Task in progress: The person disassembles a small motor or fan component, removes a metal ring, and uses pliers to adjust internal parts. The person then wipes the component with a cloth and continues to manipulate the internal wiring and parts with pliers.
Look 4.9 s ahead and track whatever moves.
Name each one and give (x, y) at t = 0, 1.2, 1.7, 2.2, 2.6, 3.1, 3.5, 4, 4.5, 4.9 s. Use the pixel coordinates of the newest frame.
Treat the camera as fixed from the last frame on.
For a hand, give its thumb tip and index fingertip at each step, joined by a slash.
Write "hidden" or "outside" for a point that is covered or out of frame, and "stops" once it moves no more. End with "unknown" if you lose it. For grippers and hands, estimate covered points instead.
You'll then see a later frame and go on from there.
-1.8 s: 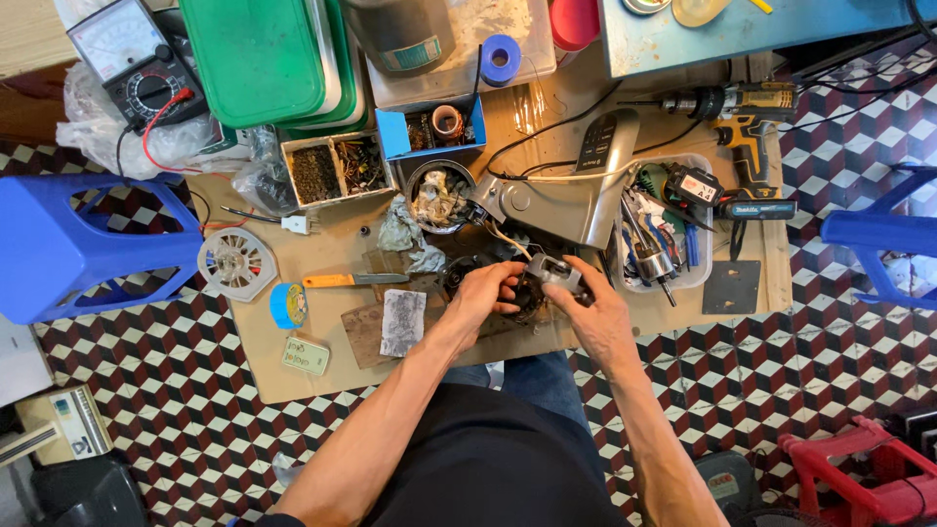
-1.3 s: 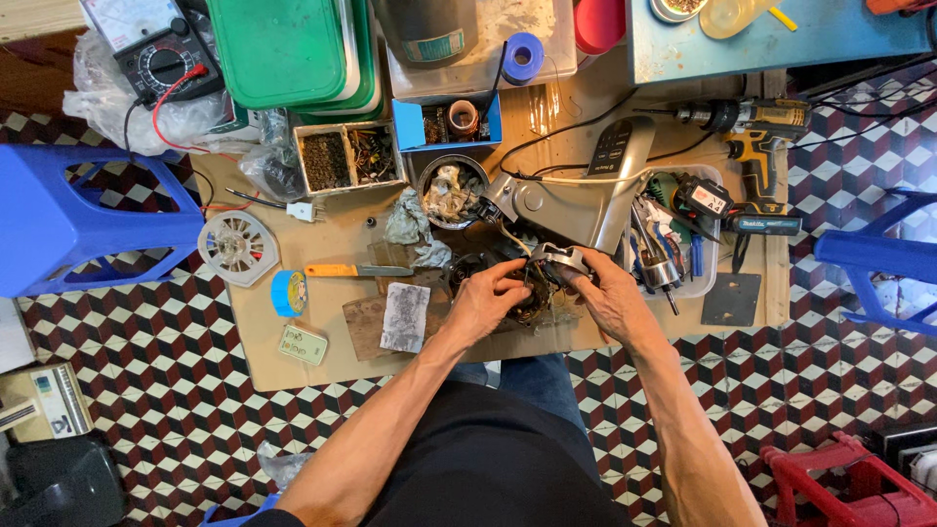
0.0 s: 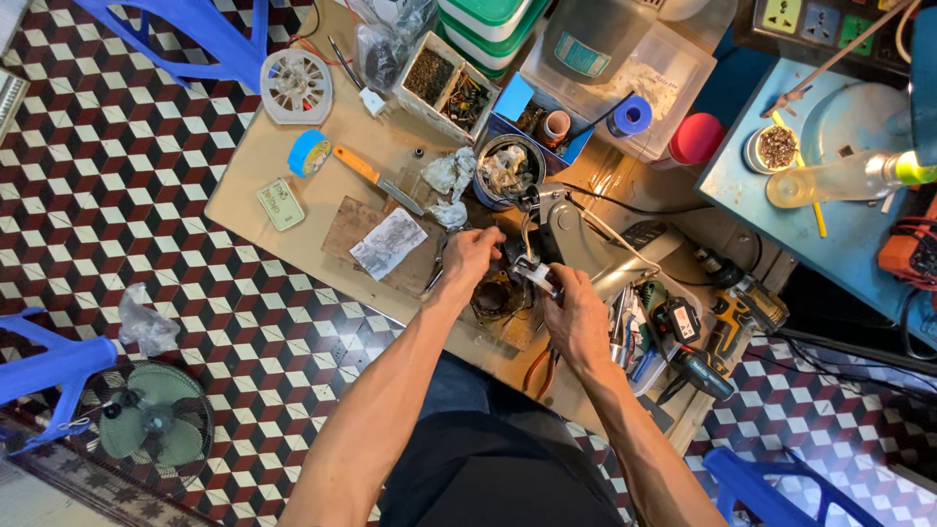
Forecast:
silver motor end cap: (536, 275) (548, 250) (562, 255) (564, 224) (540, 210) (515, 216) (502, 236) (516, 238) (491, 254) (489, 264)
copper-wound stator ring: (495, 297) (487, 300) (488, 294) (504, 280) (485, 296) (502, 287) (498, 291) (487, 312) stops
grey fan stand with neck bracket: (593, 252) (593, 252) (593, 252) (593, 252) (650, 251) (600, 262) (612, 247) (624, 268) (580, 269) (580, 269)
left hand: (507, 233)/(503, 240) (498, 330)/(469, 285) (505, 322)/(476, 268) (522, 313)/(492, 258) (498, 325)/(471, 272) (511, 307)/(481, 263) (513, 306)/(475, 261) (511, 245)/(513, 218) (490, 263)/(492, 249) (482, 260)/(484, 239)
right hand: (545, 292)/(553, 267) (551, 263)/(562, 255) (565, 270)/(567, 266) (567, 246)/(571, 237) (567, 222)/(573, 213) (539, 214)/(544, 200) (525, 209)/(524, 211) (549, 248)/(565, 210) (604, 317)/(581, 292) (653, 350)/(650, 347)

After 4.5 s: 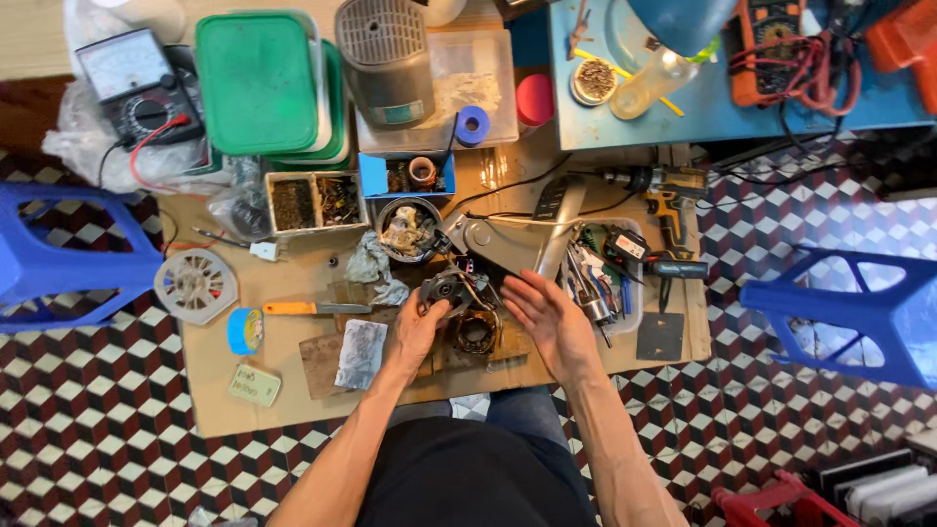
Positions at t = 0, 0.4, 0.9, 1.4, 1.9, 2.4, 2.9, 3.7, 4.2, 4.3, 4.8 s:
crumpled white tissue: hidden (596, 267) (604, 277) (639, 277) (588, 302) (567, 279) (576, 343) (569, 345) (565, 346) (564, 346) (464, 369)
left hand: (445, 303)/(440, 287) (437, 306)/(427, 285) (392, 304)/(383, 286) (560, 304)/(559, 291) (577, 292)/(587, 273) (543, 296)/(569, 290) (559, 308)/(583, 340) (545, 301)/(577, 292) (499, 327)/(548, 329) (506, 337)/(548, 336) (474, 374)/(473, 349)
right hand: (556, 287)/(528, 276) (614, 275)/(612, 272) (613, 272)/(613, 273) (670, 281)/(668, 281) (622, 342)/(622, 307) (568, 298)/(577, 269) (573, 313)/(547, 306) (554, 341)/(553, 306) (554, 339)/(547, 317) (561, 343)/(555, 326) (494, 352)/(455, 349)

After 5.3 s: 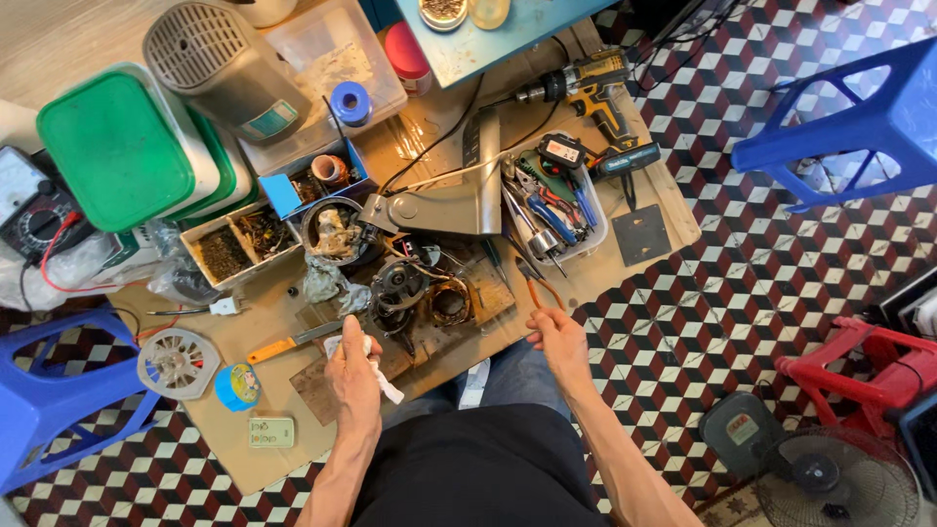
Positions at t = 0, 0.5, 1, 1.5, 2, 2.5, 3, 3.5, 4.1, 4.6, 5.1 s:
grey fan stand with neck bracket: (447, 208) (447, 208) (447, 208) (447, 208) (447, 208) (447, 208) (448, 174) (430, 193) (414, 192) (410, 186) (422, 179)
crumpled white tissue: (381, 378) (552, 286) (614, 256) (589, 219) (580, 152) (602, 189) (600, 180) hidden hidden hidden hidden
steel motor rotor with shaft: (543, 243) (543, 243) (543, 243) (543, 243) (543, 243) (543, 243) (543, 243) (543, 243) (543, 243) (543, 243) (541, 221)
blue-handled pliers: hidden hidden hidden hidden hidden hidden (546, 194) (546, 194) (546, 198) (544, 193) (558, 170)
left hand: (350, 317)/(378, 345) (539, 315)/(541, 275) (631, 283)/(621, 264) (632, 263)/(582, 226) (487, 366)/(446, 360) (496, 300)/(459, 290) (508, 217)/(479, 182) (482, 167)/(453, 151) (480, 141)/(424, 114) (475, 147)/(429, 117) (540, 234)/(521, 220)
right hand: (540, 311)/(531, 310) (546, 298)/(527, 299) (620, 266)/(601, 291) (595, 228)/(577, 234) (585, 135)/(587, 163) (587, 172)/(571, 172) (592, 153)/(589, 165) (581, 164)/(583, 161) (555, 213)/(561, 212) (555, 211)/(563, 214) (573, 192)/(583, 199)

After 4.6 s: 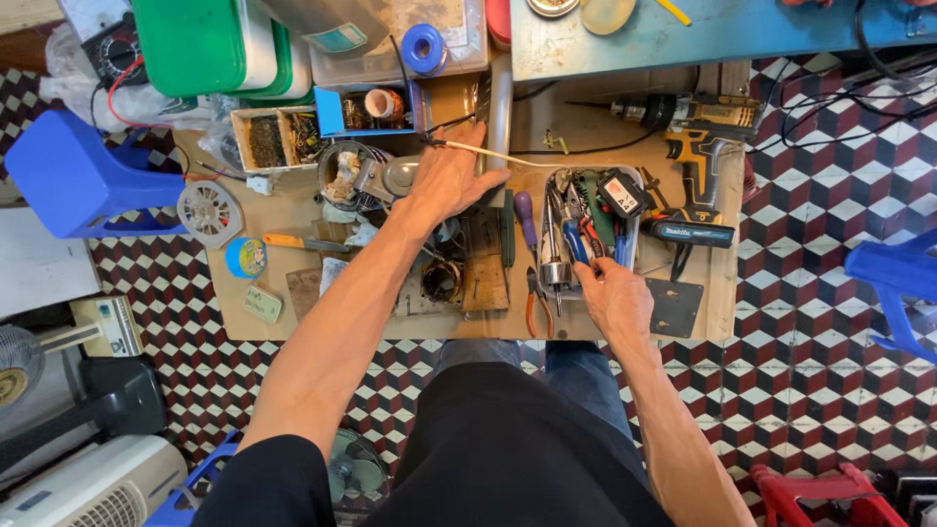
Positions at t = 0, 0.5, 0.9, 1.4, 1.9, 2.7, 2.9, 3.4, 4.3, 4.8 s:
steel motor rotor with shaft: (555, 274) (555, 270) (559, 271) (562, 276) (514, 293) hidden hidden hidden (506, 272) (506, 272)
blue-handled pliers: (575, 243) (593, 235) (656, 278) (648, 290) hidden hidden hidden hidden (610, 323) (610, 323)
red-handled pliers: (591, 237) (591, 237) (591, 237) (591, 237) (601, 245) (625, 285) (627, 294) (636, 285) hidden hidden
clear plastic tool tub: (591, 230) (591, 230) (591, 230) (591, 230) (591, 230) (591, 230) (591, 230) (591, 230) (593, 217) (555, 251)
small black motor with white label: (621, 195) (621, 195) (621, 195) (621, 195) (621, 195) (621, 195) (621, 195) (621, 195) (569, 196) (524, 231)
left hand: (516, 173)/(487, 116) (542, 286)/(535, 260) (568, 285)/(548, 255) (555, 289)/(556, 264) (507, 306)/(509, 289) (562, 265)/(569, 244) (582, 233)/(592, 219) (574, 236)/(579, 223) (569, 311)/(566, 285) (542, 350)/(538, 310)
right hand: (576, 266)/(589, 268) (598, 263)/(609, 272) (662, 318)/(662, 323) (642, 320)/(651, 325) (584, 266)/(616, 254) (621, 301)/(626, 313) (622, 309)/(635, 311) (634, 301)/(638, 314) (592, 236)/(620, 217) (554, 320)/(549, 336)

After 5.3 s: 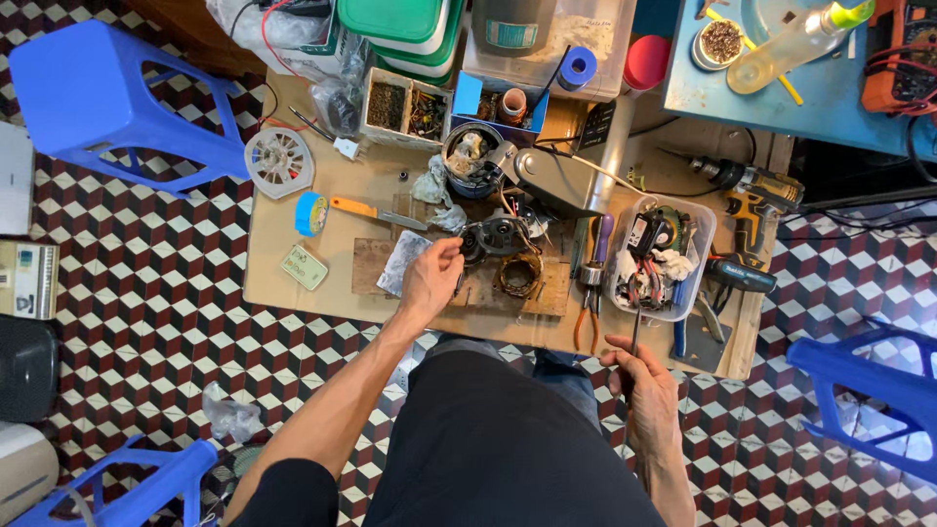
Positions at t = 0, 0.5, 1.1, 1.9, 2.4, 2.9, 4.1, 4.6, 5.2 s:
silver motor end cap: (496, 236) (500, 238) (502, 245) (490, 249) (488, 247) (488, 250) (491, 248) (491, 252) (486, 255)
crumpled white tissue: (674, 265) (674, 265) (674, 265) (674, 265) (674, 265) (674, 265) (674, 265) (670, 259) (525, 259)
thin metal tweezers: (635, 331) (622, 344) (595, 351) (529, 279) (526, 262) (523, 258) (601, 299) (593, 298) (593, 298)
left hand: (462, 253)/(459, 237) (489, 232)/(485, 210) (490, 233)/(486, 226) (482, 229)/(482, 227) (478, 226)/(479, 226) (481, 228)/(480, 229) (492, 211)/(504, 229) (490, 217)/(506, 229) (476, 217)/(502, 233)
right hand: (625, 353)/(610, 338) (608, 366)/(597, 346) (577, 365)/(572, 346) (511, 280)/(504, 278) (509, 267)/(497, 273) (505, 260)/(494, 266) (591, 309)/(600, 305) (670, 260)/(685, 253) (532, 266)/(538, 264)

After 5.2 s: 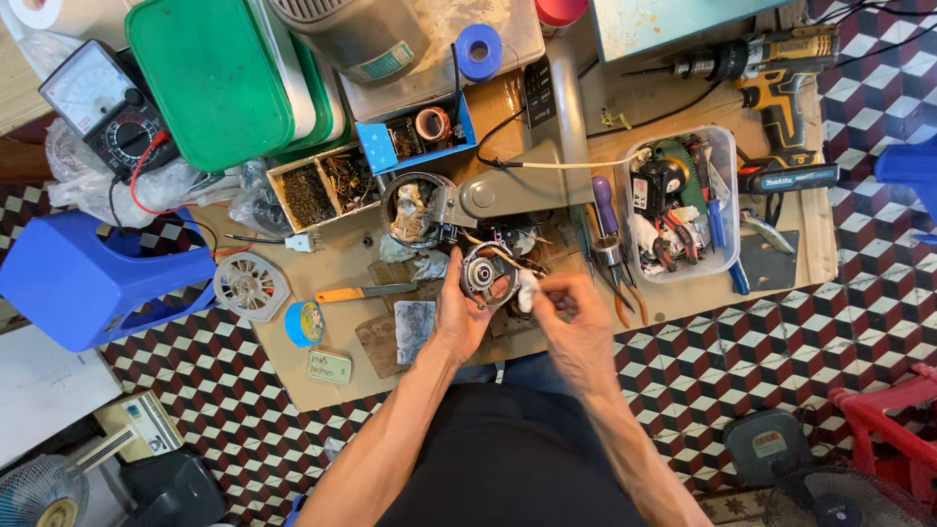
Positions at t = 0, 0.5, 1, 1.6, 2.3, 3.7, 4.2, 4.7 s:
crumpled white tissue: (526, 288) (475, 272) (483, 261) (482, 266) (465, 255) (491, 261) (488, 254) (479, 254)
left hand: (454, 252)/(491, 253) (455, 248)/(490, 252) (456, 240)/(490, 246) (451, 240)/(491, 244) (456, 247)/(487, 240) (451, 237)/(481, 230) (455, 236)/(491, 245) (477, 262)/(481, 245)
right hand: (536, 296)/(542, 288) (475, 297)/(473, 286) (494, 261)/(492, 246) (482, 283)/(486, 278) (475, 259)/(477, 242) (507, 285)/(491, 254) (478, 274)/(477, 263) (505, 278)/(499, 249)

